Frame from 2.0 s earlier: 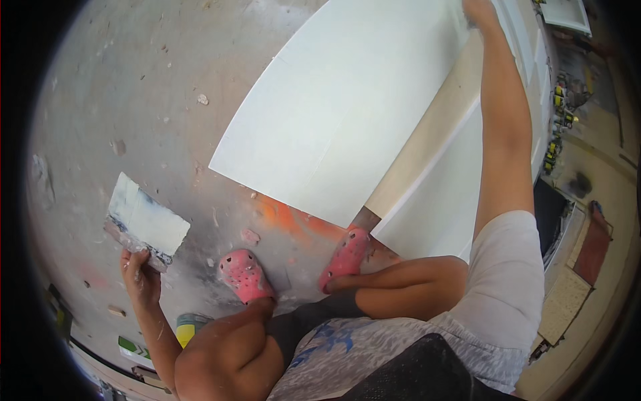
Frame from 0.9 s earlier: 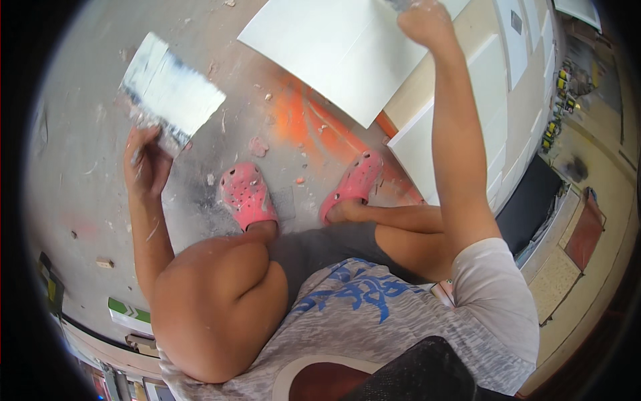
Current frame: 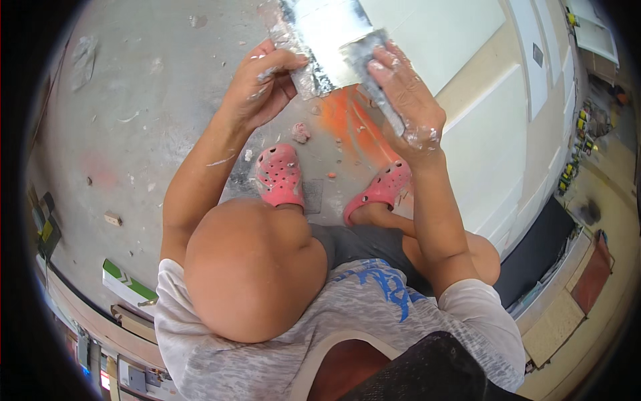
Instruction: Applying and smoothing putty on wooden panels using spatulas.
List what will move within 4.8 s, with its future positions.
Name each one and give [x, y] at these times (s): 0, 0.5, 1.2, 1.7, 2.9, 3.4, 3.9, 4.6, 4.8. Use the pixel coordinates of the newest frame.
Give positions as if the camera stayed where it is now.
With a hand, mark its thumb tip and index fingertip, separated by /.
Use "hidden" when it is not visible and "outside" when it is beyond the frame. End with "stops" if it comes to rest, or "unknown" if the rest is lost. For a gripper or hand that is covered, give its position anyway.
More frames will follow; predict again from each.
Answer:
wide putty scraper with wooden grip: [322, 35] [310, 20] [181, 118] [176, 120] [219, 71] [258, 55] [270, 44] [265, 40] [276, 37]
small metal putty blade: [372, 72] [385, 70] outside hidden [446, 6] [357, 86] [451, 65] [390, 122] [503, 56]
left hand: [303, 53]/[311, 41] [299, 48]/[300, 46] [172, 146]/[171, 126] [168, 146]/[169, 128] [201, 96]/[211, 83] [234, 72]/[242, 68] [242, 58]/[256, 37] [227, 52]/[251, 38] [255, 44]/[269, 30]
right hand: [392, 91]/[373, 66] [416, 71]/[391, 59] outside outside [451, 7]/[450, 5] [381, 91]/[366, 76] [459, 61]/[447, 41] [405, 136]/[401, 120] [514, 53]/[509, 47]

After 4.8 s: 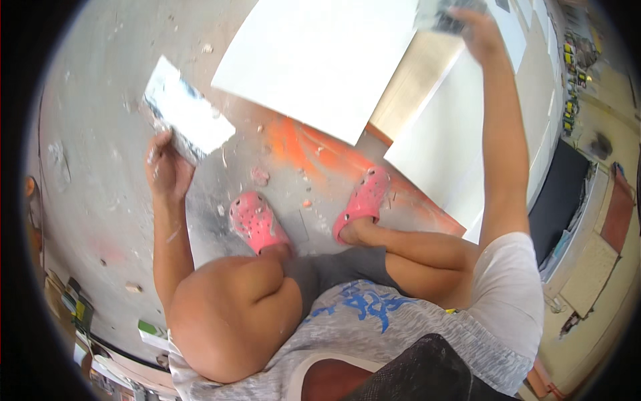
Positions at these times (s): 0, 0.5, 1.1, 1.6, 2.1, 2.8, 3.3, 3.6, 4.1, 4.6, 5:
wide putty scraper with wooden grip: [186, 110] [192, 111] [194, 115] [198, 113] [188, 125] [286, 45] [186, 108] [170, 140] [241, 99] [162, 93] [160, 169]
small metal putty blade: [444, 15] outside outside outside outside [369, 146] [378, 136] [383, 130] [390, 122] [405, 5] hidden
left hand: [167, 131]/[181, 103] [176, 129]/[190, 102] [174, 138]/[186, 114] [178, 132]/[193, 112] [170, 142]/[184, 120] [247, 62]/[269, 54] [155, 131]/[171, 110] [150, 160]/[164, 139] [214, 113]/[219, 111] [148, 125]/[149, 109] [150, 194]/[152, 174]
right hand: [455, 7]/[447, 2] outside outside outside outside [393, 138]/[383, 131] [454, 11]/outside [431, 26]/[427, 15] [394, 126]/[377, 112] [411, 5]/outside outside

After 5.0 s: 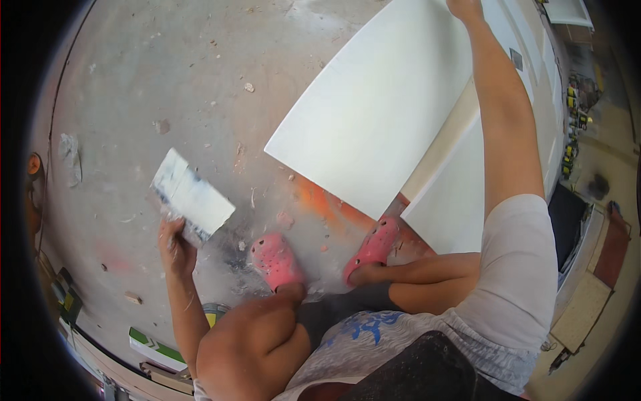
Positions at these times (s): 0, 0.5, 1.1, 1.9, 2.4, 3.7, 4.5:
wide putty scraper with wooden grip: [190, 196] [187, 208] [188, 205] [199, 173] [196, 116] [337, 18] [281, 53]
small metal putty blade: hidden hidden hidden [314, 117] [341, 133] [427, 145] hidden
left hand: [179, 221]/[181, 200] [176, 230]/[179, 208] [177, 227]/[179, 207] [182, 208]/[190, 196] [176, 149]/[187, 121] [321, 0]/[324, 9] [261, 44]/[263, 49]
right hand: outside outside outside [312, 126]/[315, 111] [381, 136]/[356, 122] [441, 141]/[431, 133] [460, 40]/[458, 39]

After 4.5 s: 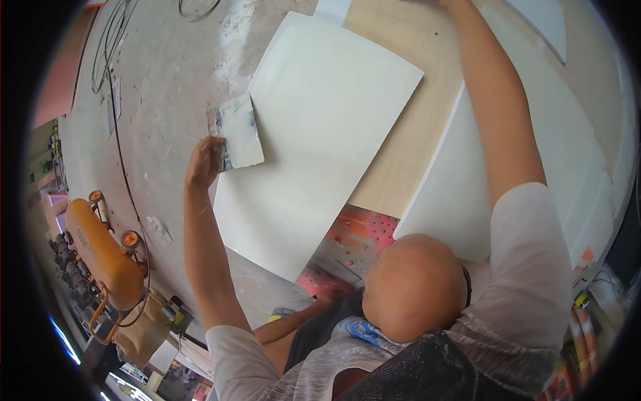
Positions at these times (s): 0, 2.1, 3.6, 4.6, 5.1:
wide putty scraper with wooden grip: [236, 133] [224, 162] [221, 184] [235, 239] [232, 213]
small metal putty blade: hidden [445, 43] outside [463, 71] [456, 22]
white rectangular wooden panel: [311, 135] [318, 127] [316, 128] [325, 162] [325, 162]
left hand: [216, 140]/[222, 140] [204, 177]/[214, 163] [202, 202]/[208, 186] [226, 257]/[229, 246] [227, 226]/[234, 212]
right hand: outside [453, 24]/[444, 30] outside [468, 57]/[449, 46] [481, 13]/[464, 3]

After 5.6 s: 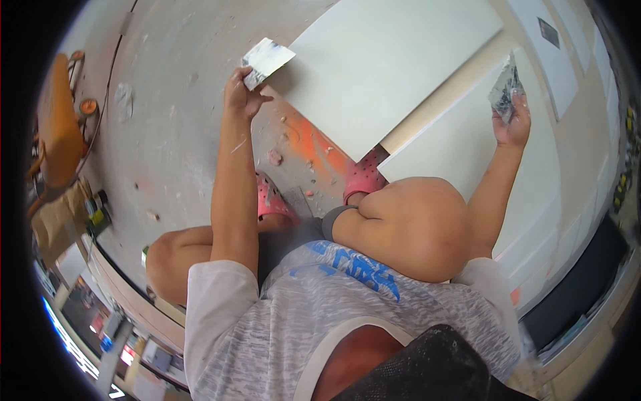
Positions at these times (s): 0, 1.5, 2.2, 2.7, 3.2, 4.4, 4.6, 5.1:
wide putty scraper with wooden grip: [265, 62] [114, 299] [121, 268] [154, 228] [109, 258] [154, 237] [139, 245] [128, 259]
small metal putty blade: [506, 90] [118, 243] [123, 227] [105, 158] [132, 214] [120, 185] [126, 187] [142, 224]
left hand: [247, 67]/[261, 60] [116, 294]/[107, 288] [135, 269]/[128, 257] [154, 258]/[144, 247] [123, 264]/[118, 260] [162, 256]/[150, 241] [135, 259]/[120, 247] [131, 265]/[116, 254]
right hand: [515, 92]/[512, 77] [107, 242]/[107, 232] [111, 221]/[111, 213] [114, 168]/[114, 160] [125, 207]/[123, 203] [119, 182]/[121, 177] [119, 181]/[121, 176] [132, 218]/[132, 210]

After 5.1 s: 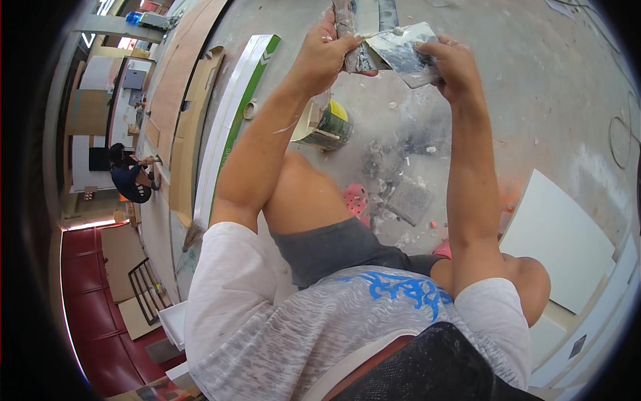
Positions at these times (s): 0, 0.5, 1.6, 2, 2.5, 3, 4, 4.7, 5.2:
wide putty scraper with wooden grip: [366, 30] [406, 42] [375, 50] [341, 19] [335, 30] [339, 28] [363, 32] [381, 20] [362, 19]
small metal putty blade: [406, 54] [466, 18] [414, 41] [433, 11] [409, 20] [415, 27] [405, 67] [435, 68] [441, 29]
left hand: [364, 37]/[364, 11] [389, 58]/[389, 34] [365, 32]/[373, 49] [337, 14]/[344, 8] [340, 27]/[335, 21] [346, 25]/[342, 23] [364, 31]/[364, 29] [357, 7]/[383, 6] [365, 17]/[369, 11]
right hand: [420, 44]/[418, 41] [474, 21]/[470, 26] [421, 20]/[402, 14] [434, 15]/[442, 5] [395, 37]/[405, 21] [405, 40]/[404, 36] [402, 65]/[407, 65] [440, 39]/[427, 41] [436, 35]/[432, 22]

